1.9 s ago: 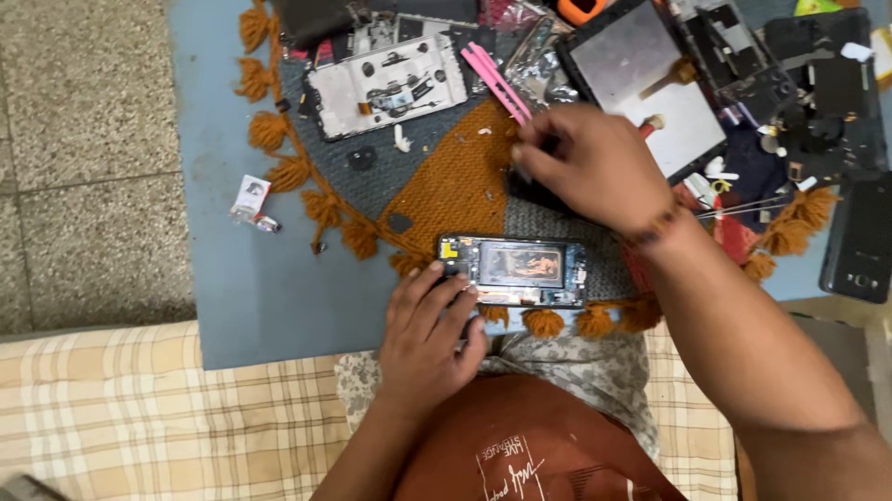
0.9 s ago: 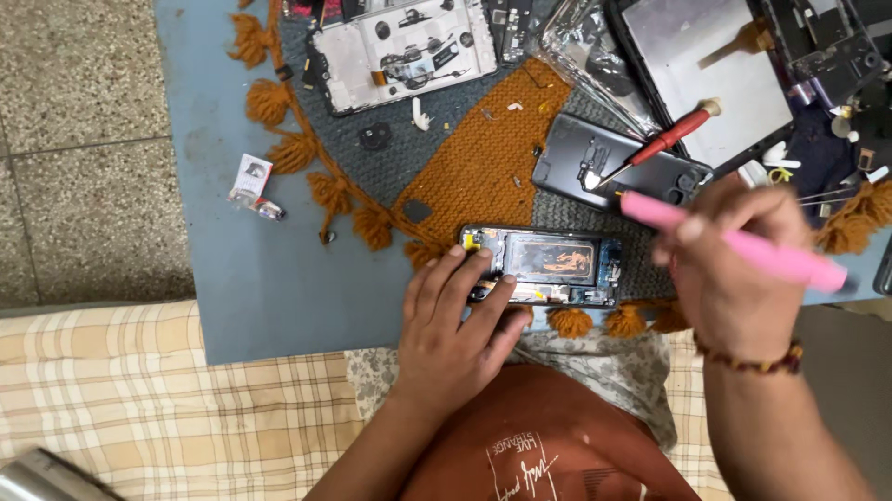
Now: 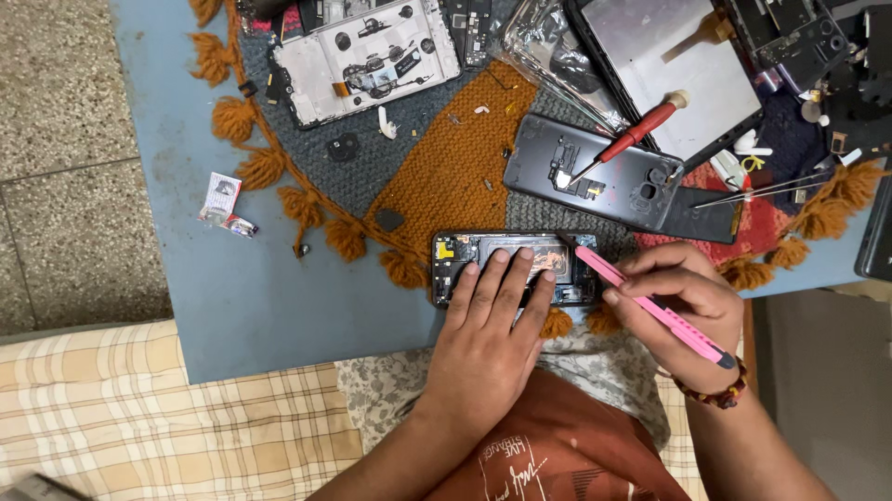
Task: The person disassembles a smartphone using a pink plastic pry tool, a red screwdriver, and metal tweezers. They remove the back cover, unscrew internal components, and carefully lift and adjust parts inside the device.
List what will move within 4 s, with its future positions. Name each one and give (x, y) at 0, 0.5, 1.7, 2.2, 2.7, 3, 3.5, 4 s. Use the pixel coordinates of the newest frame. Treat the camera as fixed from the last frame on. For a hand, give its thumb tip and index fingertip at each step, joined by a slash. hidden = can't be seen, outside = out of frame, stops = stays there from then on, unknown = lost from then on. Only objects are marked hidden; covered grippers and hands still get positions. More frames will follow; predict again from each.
pink utility knife: (655, 308) (675, 299) (671, 296) (685, 291) (686, 284) (692, 278) (683, 282) (689, 277)
left hand: (541, 342)/(547, 276) (536, 337)/(545, 276) (519, 319)/(538, 274) (519, 320)/(541, 277) (518, 320)/(540, 278) (524, 320)/(544, 278) stops
right hand: (611, 301)/(624, 290) (626, 285)/(641, 281) (621, 288)/(637, 288) (635, 290)/(650, 285) (635, 285)/(648, 281) (641, 283)/(652, 277) (633, 288)/(642, 281) (639, 282)/(646, 275)

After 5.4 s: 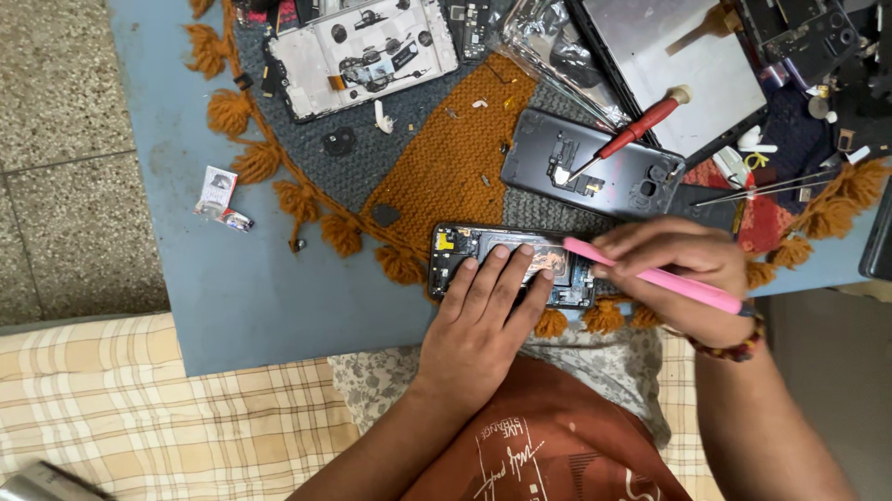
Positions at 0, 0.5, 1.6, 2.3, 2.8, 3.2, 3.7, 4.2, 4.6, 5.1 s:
pink utility knife: (656, 276) (701, 279) (654, 268) (614, 258) (616, 259) (621, 265) (605, 266) (579, 261) (558, 256) (614, 250)
right hand: (608, 275)/(616, 271) (650, 280)/(661, 275) (612, 274)/(617, 267) (566, 263)/(576, 258) (569, 263)/(575, 259) (573, 266)/(578, 261) (555, 267)/(559, 261) (534, 265)/(535, 256) (517, 262)/(518, 253) (554, 257)/(576, 245)

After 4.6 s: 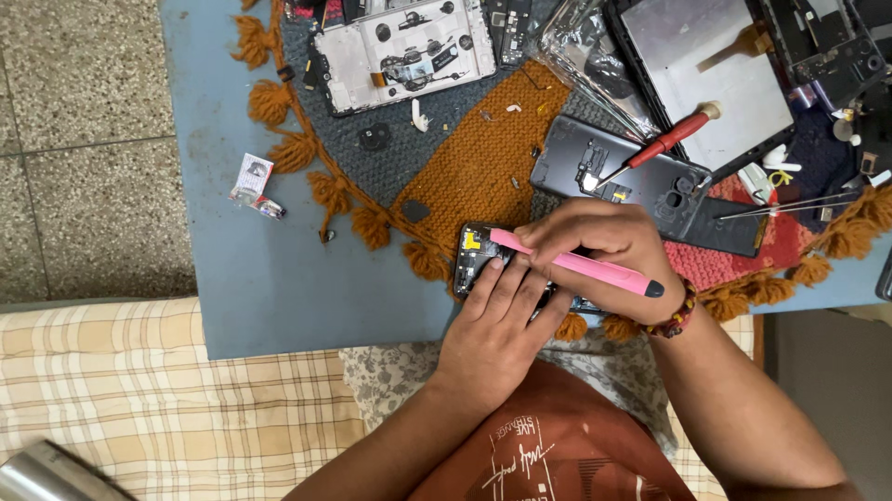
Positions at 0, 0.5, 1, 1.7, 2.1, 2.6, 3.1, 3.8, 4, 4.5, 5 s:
pink utility knife: (576, 263) (631, 261) (684, 296) (667, 328) (693, 324) (799, 332) (766, 340) (738, 318) (713, 318) (695, 313) (683, 316)
opened black smartphone frame: (535, 269) (535, 269) (535, 269) (535, 269) (535, 269) (535, 269) (534, 266) (504, 268) stops
left hand: (547, 319)/(562, 290) (544, 315)/(564, 276) (569, 345)/(552, 282) (528, 352)/(524, 335) (514, 351)/(524, 338) (543, 373)/(530, 362) (571, 325)/(565, 264) (552, 307)/(546, 244) stops
right hand: (534, 267)/(536, 257) (571, 264)/(594, 252) (610, 289)/(634, 279) (595, 322)/(606, 320) (617, 307)/(624, 308) (717, 308)/(726, 309) (658, 309)/(708, 291) (644, 286)/(676, 282) (619, 284)/(653, 283) (606, 276)/(632, 276) (603, 274)/(625, 277)

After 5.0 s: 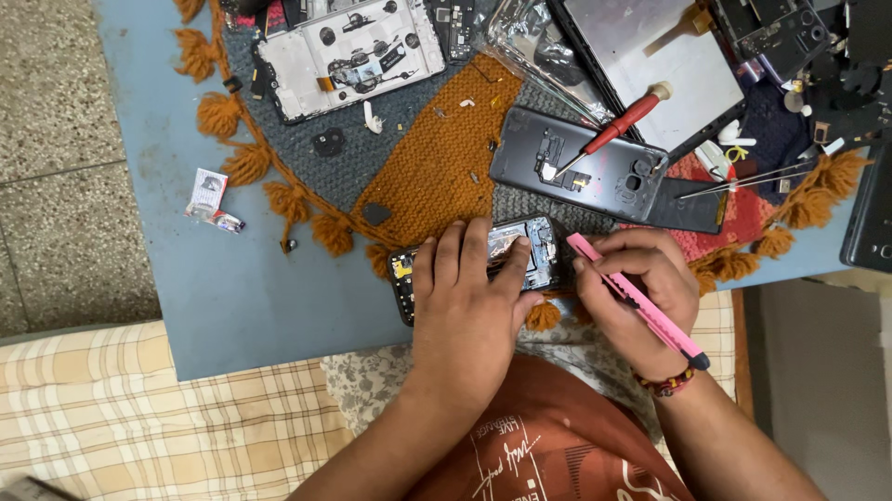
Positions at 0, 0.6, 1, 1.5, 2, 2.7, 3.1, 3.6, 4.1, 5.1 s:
pink utility knife: (637, 299) (668, 258) (758, 174) (752, 127) stops
red screwdriver: (619, 125) (619, 125) (619, 125) (619, 125) (614, 133) (690, 148) (707, 199) (674, 220) (648, 233) (641, 224)
left hand: (537, 300)/(522, 241) (539, 300)/(523, 244) (540, 298)/(521, 242) (533, 300)/(519, 240) (340, 310)/(307, 292) (356, 286)/(347, 273) (327, 270)/(317, 263) (435, 402)/(433, 375) (553, 347)/(535, 270) (530, 325)/(539, 269)
right hand: (579, 263)/(600, 264) (614, 231)/(623, 230) (724, 158)/(734, 177) (651, 142)/(656, 123) (591, 130)/(597, 133) (653, 171)/(675, 157) (658, 208)/(715, 199) (628, 227)/(651, 205) (605, 234)/(627, 218) (601, 227)/(626, 212)

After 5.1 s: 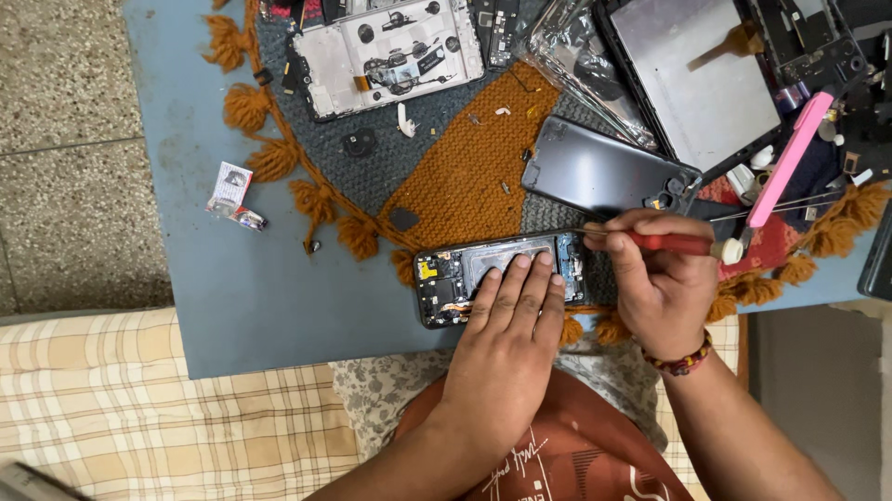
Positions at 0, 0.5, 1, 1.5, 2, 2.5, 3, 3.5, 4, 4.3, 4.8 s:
red screwdriver: (666, 242) (656, 236) (693, 244) (672, 247) (690, 234) (582, 258) (586, 253) (736, 268) (682, 328) (662, 335) (657, 336)
left hand: (541, 334)/(552, 278) (542, 330)/(554, 281) (542, 333)/(554, 282) (544, 331)/(555, 282) (540, 331)/(555, 281) (541, 327)/(551, 280) (540, 325)/(552, 280) (534, 323)/(547, 270) (530, 318)/(537, 261) (539, 335)/(539, 261) (545, 343)/(555, 264)
right hand: (617, 239)/(644, 226) (610, 241)/(626, 225) (643, 246)/(663, 232) (625, 248)/(645, 235) (654, 235)/(649, 227) (577, 263)/(573, 234) (584, 260)/(583, 232) (686, 252)/(668, 258) (623, 298)/(641, 298) (613, 297)/(627, 298) (602, 299)/(622, 300)

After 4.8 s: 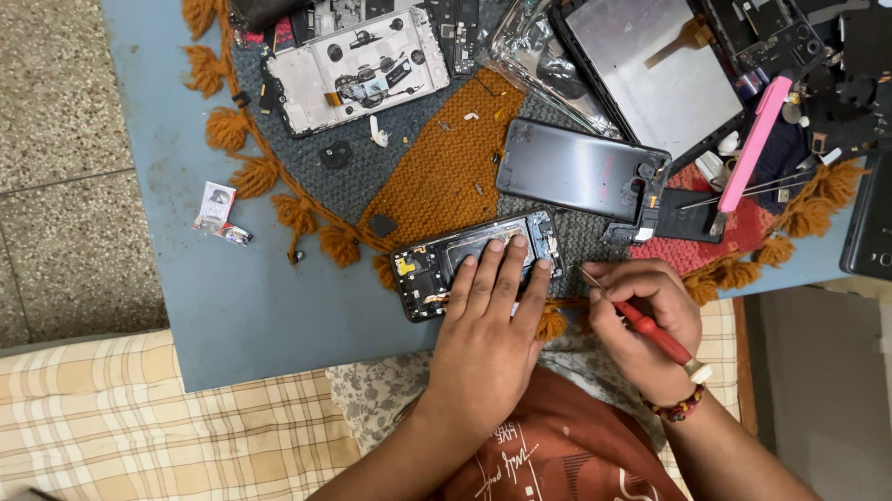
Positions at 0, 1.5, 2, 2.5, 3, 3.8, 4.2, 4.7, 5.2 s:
red screwdriver: (649, 328) (634, 338) (619, 327) (619, 310) (615, 288) (622, 256) (611, 266) stops
left hand: (540, 342)/(543, 263) (527, 314)/(544, 259) stops
right hand: (594, 294)/(612, 295) (579, 294)/(602, 301) (571, 284)/(592, 286) (573, 271)/(590, 273) (570, 253)/(586, 252) (565, 233)/(578, 232) (556, 240)/(569, 236) (561, 236)/(576, 236) (563, 232)/(578, 234)

